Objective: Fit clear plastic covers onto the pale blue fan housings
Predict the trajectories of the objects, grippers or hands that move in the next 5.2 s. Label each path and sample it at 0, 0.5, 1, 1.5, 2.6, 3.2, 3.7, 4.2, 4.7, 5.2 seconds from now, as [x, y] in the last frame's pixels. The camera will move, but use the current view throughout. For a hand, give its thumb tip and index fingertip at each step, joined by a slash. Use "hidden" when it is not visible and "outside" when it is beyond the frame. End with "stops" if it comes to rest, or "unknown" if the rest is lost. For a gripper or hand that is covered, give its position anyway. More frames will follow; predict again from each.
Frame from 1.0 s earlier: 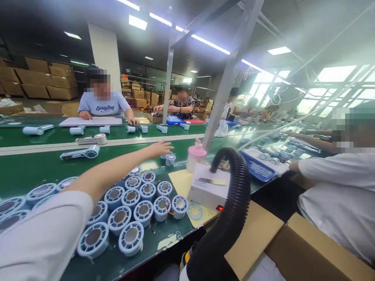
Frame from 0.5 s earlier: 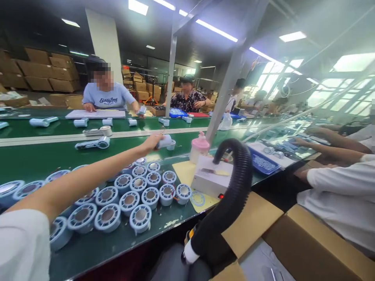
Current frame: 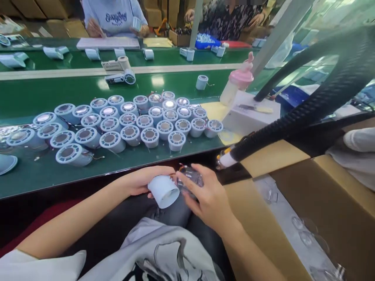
pale blue fan housing: [163, 190] [178, 183] [183, 189] [185, 199] [182, 201] [182, 202] [182, 197] [182, 204] [181, 204] [177, 201]
clear plastic cover: [190, 181] [190, 187] [189, 190] [189, 200] [186, 202] [188, 202] [185, 199] [186, 204] [191, 206] [202, 207]
left hand: [176, 172]/[176, 182] [184, 190]/[184, 177] [183, 200]/[187, 176] [179, 221]/[192, 181] [173, 225]/[188, 182] [173, 224]/[189, 186] [175, 216]/[186, 176] [169, 225]/[186, 182] [165, 226]/[185, 183] [173, 215]/[188, 200]
right hand: [188, 188]/[177, 172] [189, 187]/[191, 194] [194, 204]/[194, 192] [196, 216]/[196, 193] [194, 189]/[191, 192] [196, 179]/[186, 215] [191, 214]/[187, 196] [190, 226]/[187, 198] [196, 228]/[194, 191] [205, 228]/[207, 193]

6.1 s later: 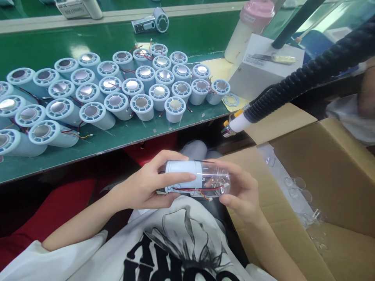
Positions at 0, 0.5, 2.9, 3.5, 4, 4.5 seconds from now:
pale blue fan housing: [183, 176] [184, 180] hidden [114, 22] stops
pale blue fan housing: [142, 106] [142, 106] [142, 106] [137, 108] [157, 154] [173, 163]
clear plastic cover: [212, 180] [214, 181] hidden [115, 25] stops
left hand: [179, 194]/[194, 179] [180, 200]/[188, 188] unknown

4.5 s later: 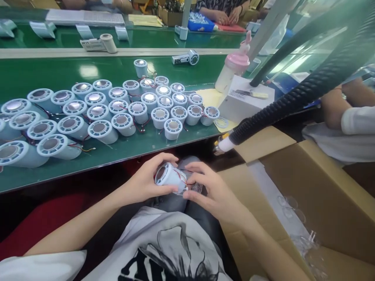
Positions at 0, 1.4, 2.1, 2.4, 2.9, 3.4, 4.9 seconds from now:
pale blue fan housing: [171, 177] [179, 190] [179, 190] [180, 191] [180, 190] [178, 184] hidden
clear plastic cover: [193, 183] [182, 190] [182, 191] [183, 192] [185, 190] [181, 184] hidden
left hand: [178, 191]/[178, 163] [173, 213]/[185, 171] [171, 213]/[185, 172] [171, 214]/[186, 173] [170, 214]/[186, 175] [175, 200]/[183, 169] unknown
right hand: [185, 190]/[188, 190] [190, 207]/[189, 179] [192, 189]/[190, 178] [195, 180]/[189, 184] [194, 170]/[188, 209] [194, 185]/[193, 170] unknown

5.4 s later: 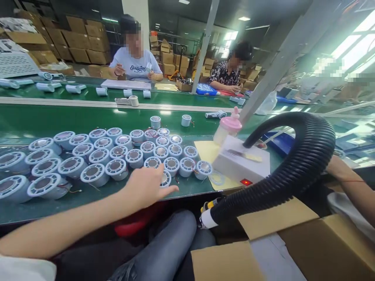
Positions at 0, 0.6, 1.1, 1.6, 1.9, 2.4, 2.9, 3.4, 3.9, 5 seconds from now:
pale blue fan housing: [163, 180] [147, 223] [146, 258] [160, 255] [163, 255] [164, 261] [164, 277] outside outside [160, 278]
clear plastic cover: hidden outside [175, 274] [180, 272] [172, 271] [169, 267] outside outside outside outside
left hand: [176, 180]/[160, 171] [146, 209]/[157, 214] [157, 206]/[160, 252] [166, 270]/[170, 250] outside/[176, 245] outside/[175, 238] outside/[174, 247] outside/[174, 252] outside/[173, 256] outside/[169, 245]

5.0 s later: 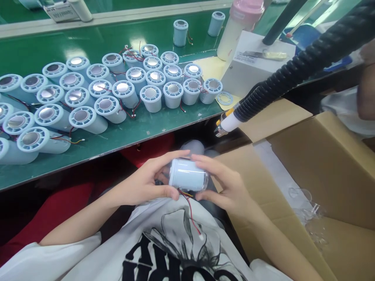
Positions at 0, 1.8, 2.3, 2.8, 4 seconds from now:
pale blue fan housing: [151, 98] [151, 98] [152, 127] [154, 155] [182, 164]
left hand: [181, 198]/[190, 153] [145, 98]/[129, 94] [156, 134]/[158, 117] [154, 135]/[165, 145] [184, 178]/[188, 151]

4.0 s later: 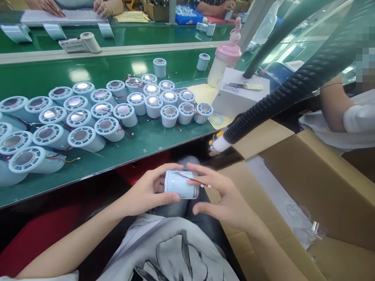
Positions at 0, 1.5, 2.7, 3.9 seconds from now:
pale blue fan housing: [179, 184] [183, 196] [185, 197] [187, 198]
clear plastic cover: [186, 185] [188, 197] stops
left hand: [181, 199]/[185, 170] [174, 222]/[188, 174] [178, 221]/[189, 179] [177, 227]/[188, 171]
right hand: [192, 201]/[189, 184] [198, 193]/[193, 182] [199, 172]/[195, 217] [196, 219]/[194, 181]

